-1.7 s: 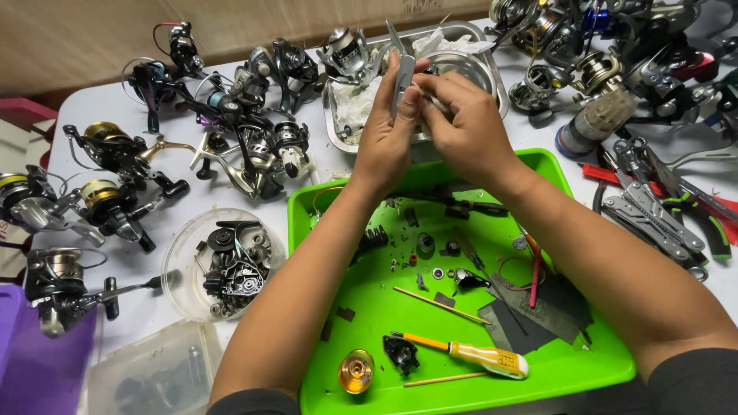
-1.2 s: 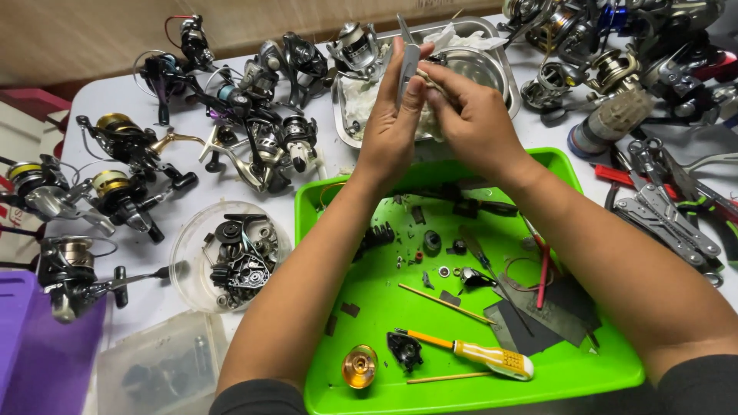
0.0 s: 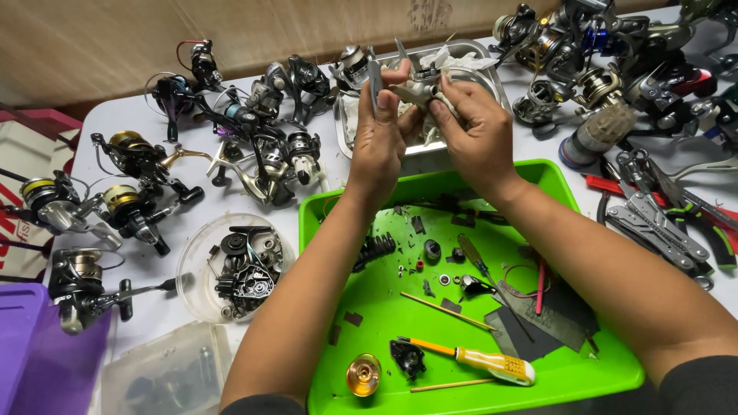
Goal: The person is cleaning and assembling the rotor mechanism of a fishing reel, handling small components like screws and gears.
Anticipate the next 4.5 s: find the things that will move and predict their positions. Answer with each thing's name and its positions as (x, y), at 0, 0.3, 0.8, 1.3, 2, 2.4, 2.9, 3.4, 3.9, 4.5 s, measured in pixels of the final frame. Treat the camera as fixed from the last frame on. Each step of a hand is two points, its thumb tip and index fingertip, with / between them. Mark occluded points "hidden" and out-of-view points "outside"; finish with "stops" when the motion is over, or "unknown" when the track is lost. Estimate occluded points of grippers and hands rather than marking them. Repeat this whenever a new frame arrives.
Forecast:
silver and black fishing reel body: (409, 90) (406, 93) (413, 92) (405, 99) (398, 108) (400, 108) (404, 93) (411, 137) (388, 151) (391, 164)
crumpled stained tissue: (439, 108) (433, 110) (436, 133) (439, 115) (451, 117) (449, 117) (496, 77) (490, 139) (403, 169) hidden
left hand: (389, 99)/(406, 85) (359, 91)/(384, 83) (371, 93)/(393, 80) (385, 92)/(408, 74) (391, 102)/(401, 86) (393, 101)/(403, 86) (397, 95)/(406, 69) (398, 129)/(406, 115) (392, 149)/(401, 131) (393, 167)/(398, 151)
right hand: (435, 104)/(437, 74) (432, 103)/(434, 80) (442, 97)/(425, 95) (434, 119)/(427, 108) (446, 101)/(449, 81) (451, 101)/(445, 75) (516, 37)/(549, 80) (492, 122)/(483, 130) (407, 172)/(399, 160) (406, 175)/(409, 175)

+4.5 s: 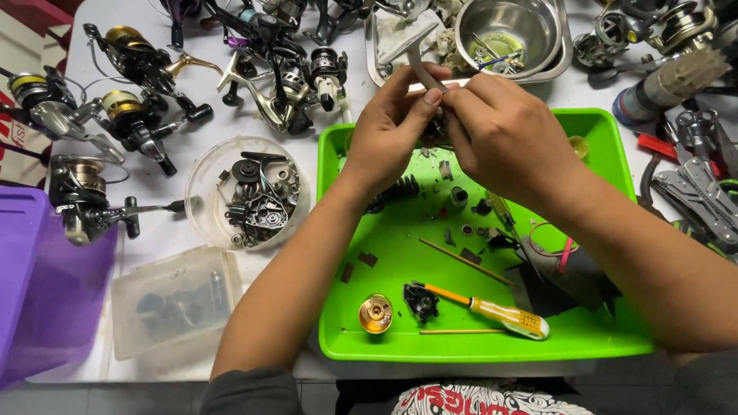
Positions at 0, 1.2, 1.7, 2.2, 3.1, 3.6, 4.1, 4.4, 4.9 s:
crumpled stained tissue: hidden (505, 55) (490, 76) (512, 71) (498, 87) (468, 110) (452, 102) (456, 121) (443, 119)
left hand: (436, 96)/(444, 77) (418, 80)/(431, 64) (416, 81)/(426, 62) (422, 88)/(431, 63) (425, 89)/(433, 67) (432, 92)/(439, 75) (431, 93)/(437, 77) (435, 95)/(441, 76) (424, 88)/(433, 69)
right hand: (449, 108)/(453, 109) (528, 72)/(519, 7) (510, 73)/(503, 58) (529, 54)/(512, 44) (499, 84)/(484, 68) (466, 105)/(451, 98) (450, 111)/(449, 112) (469, 121)/(439, 104) (461, 129)/(431, 117)

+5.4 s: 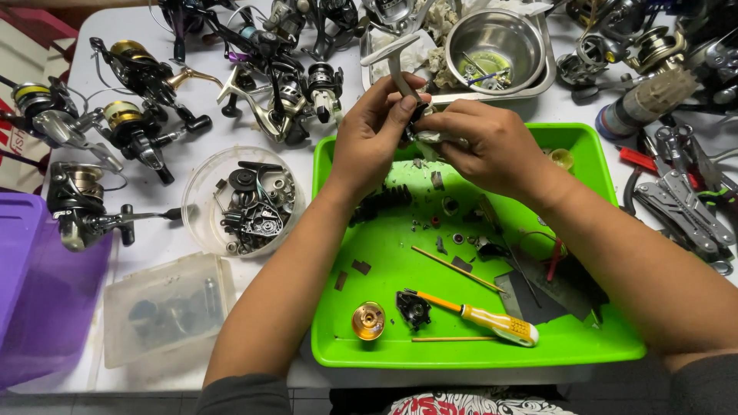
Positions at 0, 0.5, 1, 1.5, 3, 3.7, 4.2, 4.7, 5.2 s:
silver and black fishing reel body: (411, 98) (410, 99) (415, 101) (409, 104) (411, 111) (426, 116) (432, 113) (425, 109) (422, 102)
crumpled stained tissue: (431, 134) (434, 121) (441, 136) (465, 118) (445, 119) (474, 109) (493, 112) (474, 129) (462, 133)
left hand: (413, 102)/(422, 85) (414, 104)/(421, 87) (419, 105)/(425, 92) (409, 98)/(415, 84) (412, 101)/(420, 92) (418, 107)/(432, 96) (424, 109)/(435, 99) (419, 106)/(431, 89) (428, 108)/(435, 87)
right hand: (445, 139)/(418, 127) (440, 130)/(431, 124) (447, 138)/(434, 126) (454, 115)/(450, 97) (449, 121)/(443, 109) (456, 117)/(464, 93) (498, 99)/(486, 91) (466, 115)/(469, 96) (442, 124)/(434, 119)

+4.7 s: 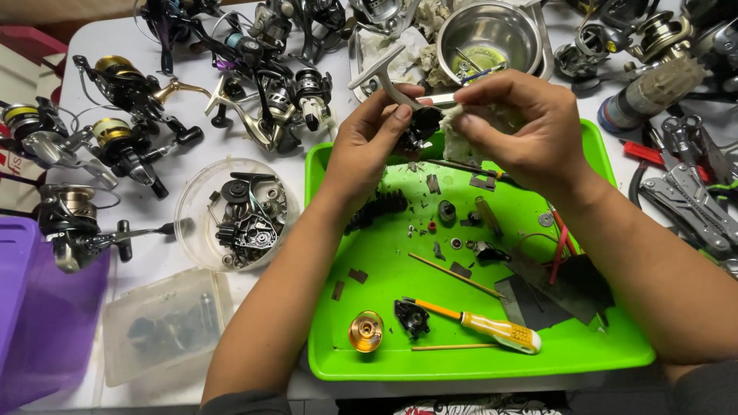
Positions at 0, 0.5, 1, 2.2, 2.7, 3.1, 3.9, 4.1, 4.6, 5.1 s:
silver and black fishing reel body: (415, 114) (412, 107) (408, 107) (384, 96) (382, 95) (385, 95) (421, 115) (420, 117) (421, 116) (427, 116)
crumpled stained tissue: (466, 134) (454, 138) (449, 141) (416, 144) (412, 142) (415, 144) (438, 174) stops
thin bamboo stick: (455, 276) (455, 276) (455, 276) (449, 271) (452, 275) (439, 278) (519, 89) (506, 98) (493, 120) (482, 145)
left hand: (408, 112)/(420, 94) (418, 114)/(425, 91) (423, 129)/(423, 99) (392, 114)/(383, 88) (389, 113)/(381, 86) (393, 113)/(384, 85) (428, 141)/(429, 106) (427, 141)/(428, 108) (424, 137)/(431, 103) (428, 140)/(435, 91)
right hand: (457, 119)/(460, 100) (433, 129)/(424, 125) (427, 135)/(435, 112) (453, 263)/(469, 260) (449, 271)/(473, 262) (453, 276)/(463, 276) (505, 103)/(520, 89) (494, 109)/(509, 98) (480, 127)/(491, 121) (469, 150)/(472, 147)

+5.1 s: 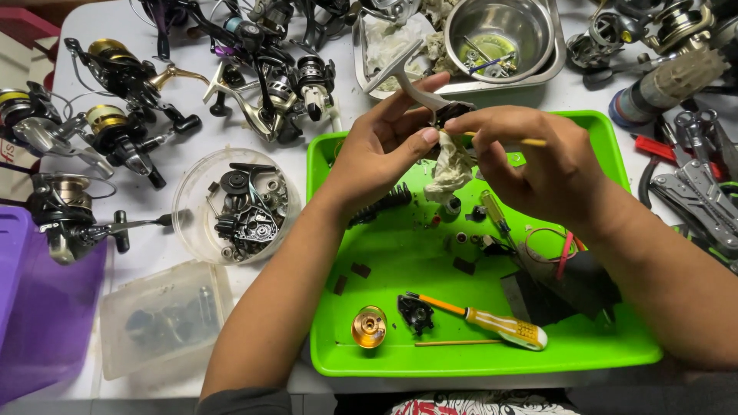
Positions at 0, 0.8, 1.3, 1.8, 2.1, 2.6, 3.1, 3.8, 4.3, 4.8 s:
silver and black fishing reel body: (437, 106) (444, 116) stops
thin bamboo stick: (498, 137) (496, 142) (508, 133) (503, 140) (501, 156) (501, 152) (512, 133) (504, 141) (500, 150) (498, 155)
left hand: (438, 132)/(446, 80) (452, 151)/(456, 88) (451, 151)/(457, 94) (454, 156)/(464, 106) (452, 151)/(462, 106) (451, 151)/(461, 104) (454, 154)/(466, 99) (452, 151)/(462, 100) stops
right hand: (482, 143)/(486, 140) (486, 151)/(490, 138) (493, 142)/(501, 131) (488, 147)/(496, 142) (487, 162)/(489, 151) (486, 158)/(487, 148) (494, 139)/(508, 135) (488, 148)/(489, 144) (485, 156)/(483, 149) (483, 159)/(482, 151)

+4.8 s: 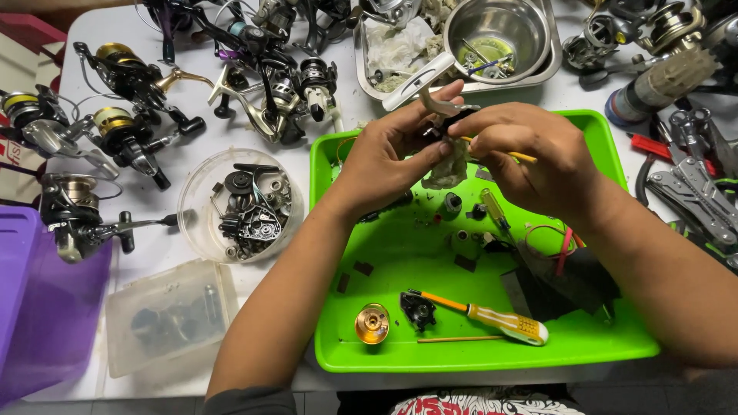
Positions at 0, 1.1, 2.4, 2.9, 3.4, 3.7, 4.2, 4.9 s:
silver and black fishing reel body: (445, 114) (446, 114) (436, 102) (434, 106) (429, 107) (427, 108) (428, 106) (429, 112)
crumpled stained tissue: (447, 166) (451, 165) (454, 150) (456, 138) (475, 125) (490, 117) (486, 113) (459, 164)
thin bamboo stick: (498, 150) (520, 132) hidden (495, 129) (514, 120) (532, 121) (525, 123) (479, 125)
left hand: (452, 144)/(463, 100) (455, 147)/(467, 101) (452, 136)/(447, 81) (431, 116)/(442, 88) (424, 116)/(433, 93) (418, 116)/(428, 91) (420, 116)/(430, 85) (434, 113)/(435, 94)
right hand: (483, 154)/(482, 147) (503, 142)/(507, 131) (506, 115)/(489, 114) (463, 139)/(457, 121) (496, 119)/(492, 106) (508, 111)/(513, 98) (498, 110)/(501, 96) (462, 139)/(449, 135)

